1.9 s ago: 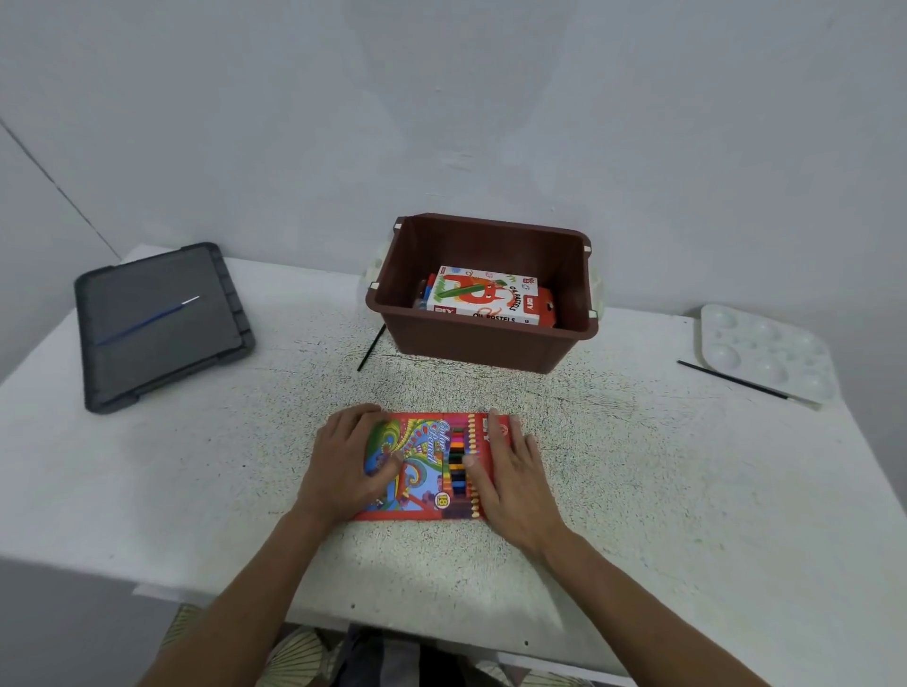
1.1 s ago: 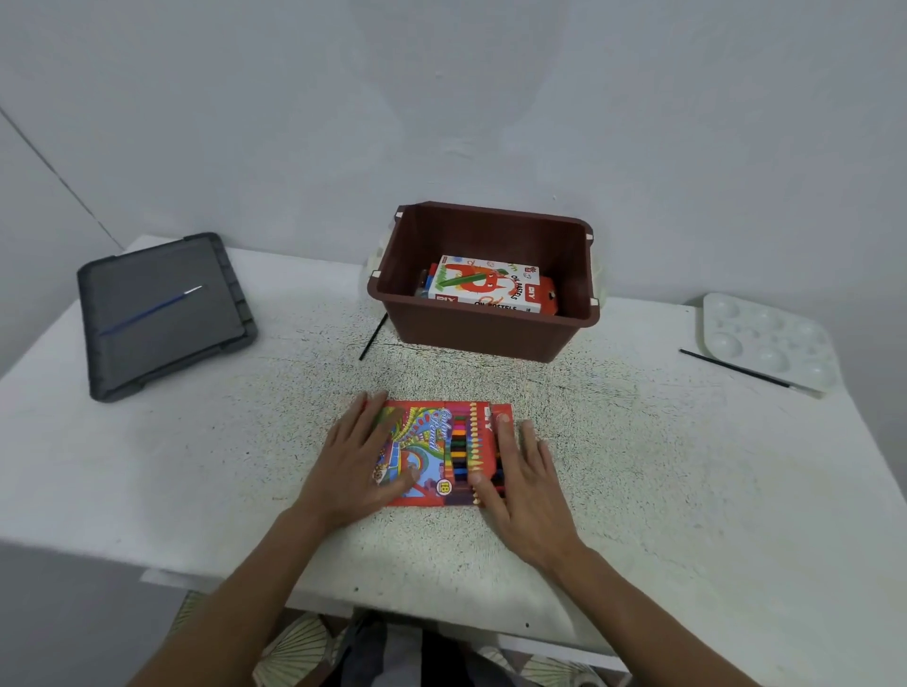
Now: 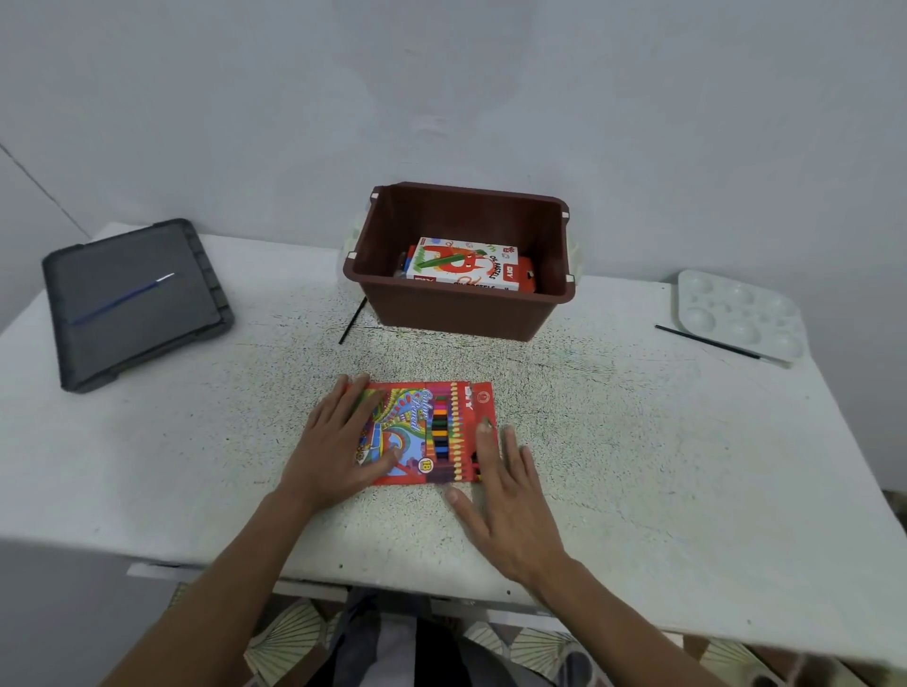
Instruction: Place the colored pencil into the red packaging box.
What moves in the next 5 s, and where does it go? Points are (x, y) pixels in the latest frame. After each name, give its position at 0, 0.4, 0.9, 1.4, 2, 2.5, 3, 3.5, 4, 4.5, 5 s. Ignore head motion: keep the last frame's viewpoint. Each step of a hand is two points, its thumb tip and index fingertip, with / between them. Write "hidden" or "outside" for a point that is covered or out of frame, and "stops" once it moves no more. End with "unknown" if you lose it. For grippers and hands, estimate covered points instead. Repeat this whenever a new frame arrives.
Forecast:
left hand: (399, 446)/(379, 387) (400, 451)/(380, 390) (405, 461)/(381, 390) (405, 462)/(382, 391) (406, 462)/(383, 390) (404, 460)/(381, 394) (404, 460)/(381, 394) (402, 462)/(379, 395) (401, 459)/(379, 392) (402, 460)/(378, 391) (356, 415)/(339, 400)
right hand: (450, 491)/(485, 424) (461, 498)/(494, 432) (448, 516)/(484, 451) (437, 500)/(461, 437) (486, 417)/(506, 392) (409, 433)/(447, 391) (411, 430)/(459, 384) (390, 447)/(447, 393) (396, 443)/(446, 389) (419, 423)/(459, 381) (484, 400)/(492, 382)

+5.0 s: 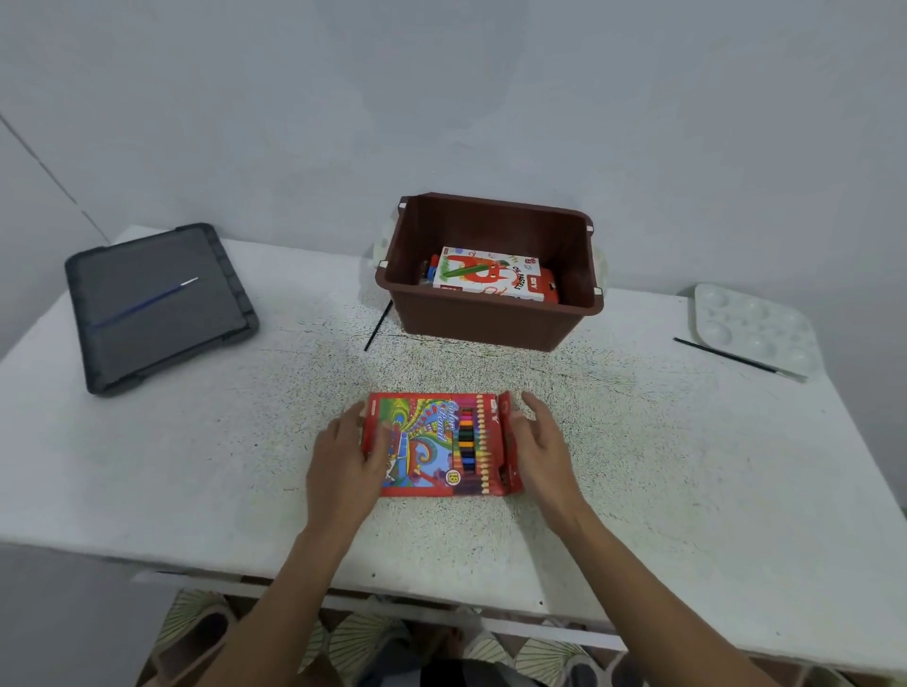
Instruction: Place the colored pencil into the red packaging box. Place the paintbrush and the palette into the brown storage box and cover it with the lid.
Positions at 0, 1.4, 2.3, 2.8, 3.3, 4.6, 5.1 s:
red colored pencil box: (438, 445) (498, 256) (494, 266) stops
black paintbrush: (738, 358) (738, 358) (738, 358) (738, 358) (738, 358) (753, 369) (739, 368)
left hand: (386, 420)/(367, 405) (465, 226)/(454, 227) (476, 263)/(457, 253) (529, 252)/(532, 237) (645, 359)/(660, 345) (626, 393)/(632, 369) (627, 391)/(637, 367)
right hand: (515, 407)/(520, 390) (552, 228)/(562, 208) (531, 248)/(545, 227) (627, 251)/(616, 241) (736, 359)/(729, 349) (727, 383)/(715, 368) (729, 358)/(722, 357)

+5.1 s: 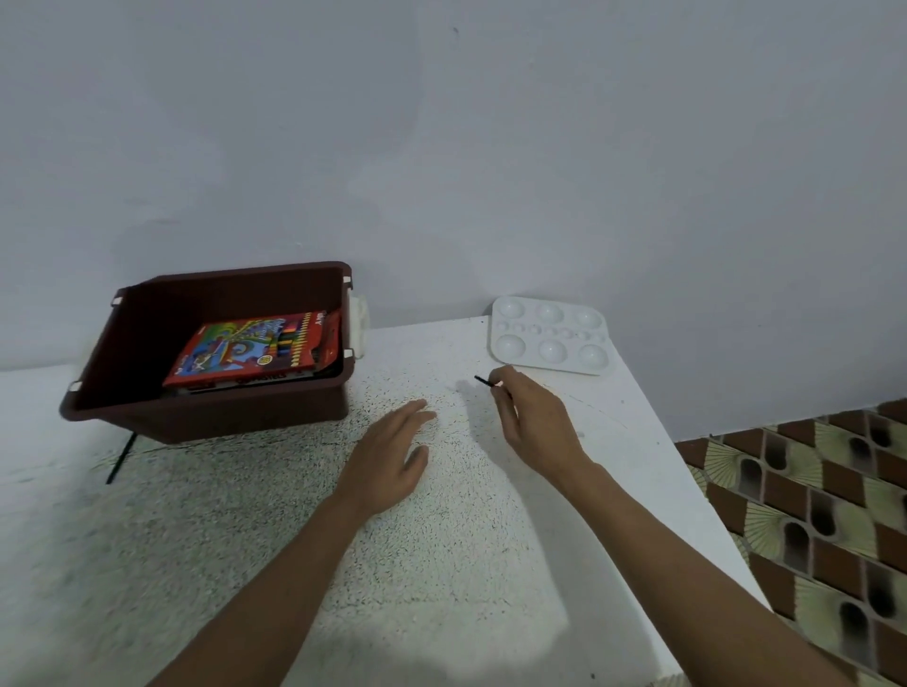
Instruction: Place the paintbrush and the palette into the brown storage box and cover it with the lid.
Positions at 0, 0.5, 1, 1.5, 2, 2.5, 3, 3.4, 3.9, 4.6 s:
black paintbrush: (513, 395) (361, 427) (260, 444) (162, 453) (146, 461) (87, 472) (30, 485) outside outside outside
black paintbrush: (130, 443) (130, 443) (130, 443) (126, 418) (3, 426) (110, 445) (29, 465) outside outside outside
left hand: (424, 444)/(432, 413) (297, 480)/(316, 465) (114, 473)/(126, 457) (92, 472)/(97, 445) (42, 491)/(37, 468) (118, 529)/(122, 493) outside outside outside outside
right hand: (499, 389)/(494, 389) (392, 392)/(389, 373) (216, 422)/(206, 471) (153, 480)/(157, 515) (133, 459)/(109, 476) (71, 462)/(48, 475) (21, 484)/outside outside outside outside

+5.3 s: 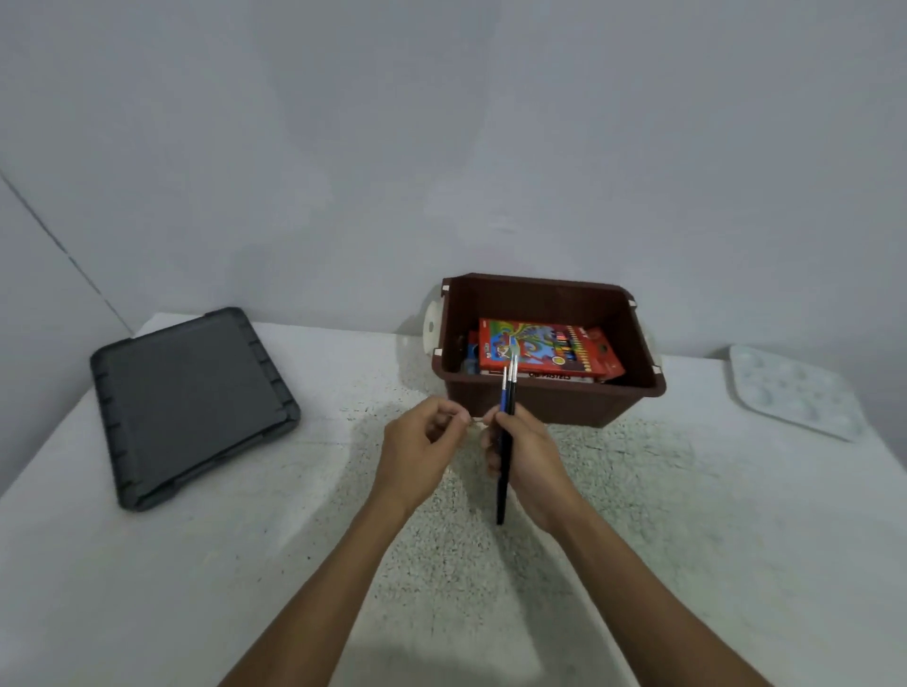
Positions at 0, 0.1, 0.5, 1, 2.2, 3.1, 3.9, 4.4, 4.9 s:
black paintbrush: (507, 433) (541, 430) (597, 356) (598, 382) (580, 440) (565, 431) (581, 429) hidden hidden
black paintbrush: (506, 416) (539, 413) (591, 351) (592, 378) (573, 438) (558, 429) (575, 427) hidden hidden
blue paintbrush: (503, 418) (535, 417) (598, 355) (598, 378) (580, 435) (600, 437) hidden hidden hidden
brown storage box: (543, 351) (543, 351) (543, 351) (558, 377) (566, 476) (564, 473) (566, 474) stops
left hand: (464, 416)/(468, 422) (486, 407)/(491, 410) (526, 387)/(530, 356) (523, 422)/(527, 409) (506, 405)/(501, 391) (485, 409)/(484, 397) (507, 404)/(505, 393) (698, 364)/(702, 357) (769, 397)/(747, 381)
right hand: (497, 417)/(481, 424) (528, 411)/(517, 419) (591, 359)/(591, 362) (599, 384)/(597, 378) (563, 437)/(568, 434) (555, 470)/(545, 431) (584, 433)/(572, 405) (758, 387)/(741, 369) (862, 419)/(860, 404)

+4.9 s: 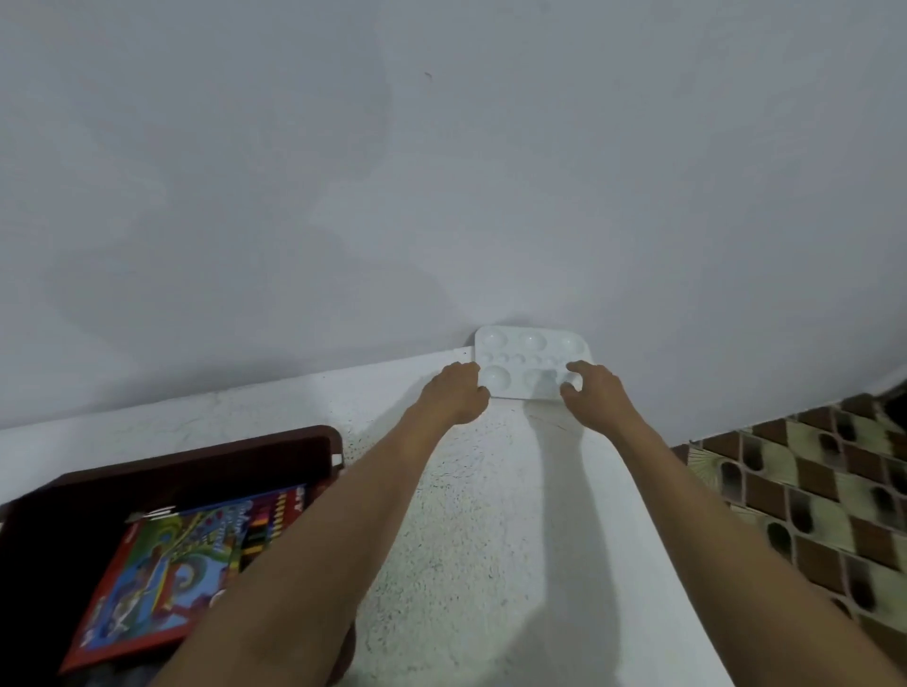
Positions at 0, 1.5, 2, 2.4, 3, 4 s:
white paint palette: (533, 364) (279, 396) (157, 516) (178, 573) (197, 567) (198, 571)
left hand: (482, 385)/(473, 369) (179, 409)/(165, 371) (44, 549)/(57, 500) (70, 620)/(105, 576) (83, 617)/(141, 549) outside
right hand: (566, 384)/(571, 366) (380, 377)/(383, 375) (257, 489)/(226, 476) (280, 565)/(230, 562) (277, 598)/(240, 542) (8, 575)/(91, 496)

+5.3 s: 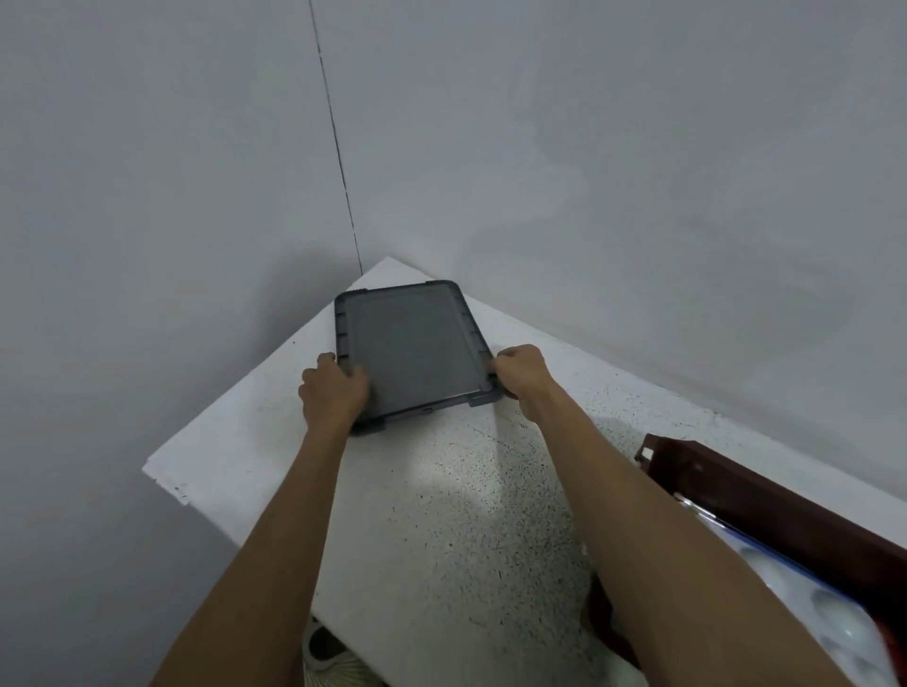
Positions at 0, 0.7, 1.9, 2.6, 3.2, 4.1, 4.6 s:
dark gray plastic lid: (412, 353) (519, 290) (821, 510) (761, 587) (751, 593) (745, 600) (741, 601)
left hand: (353, 368)/(330, 358) (415, 307)/(415, 319) (709, 396)/(705, 371) (684, 441)/(665, 429) (664, 462)/(667, 415) outside outside
right hand: (496, 377)/(485, 370) (658, 317)/(636, 287) outside outside outside outside outside

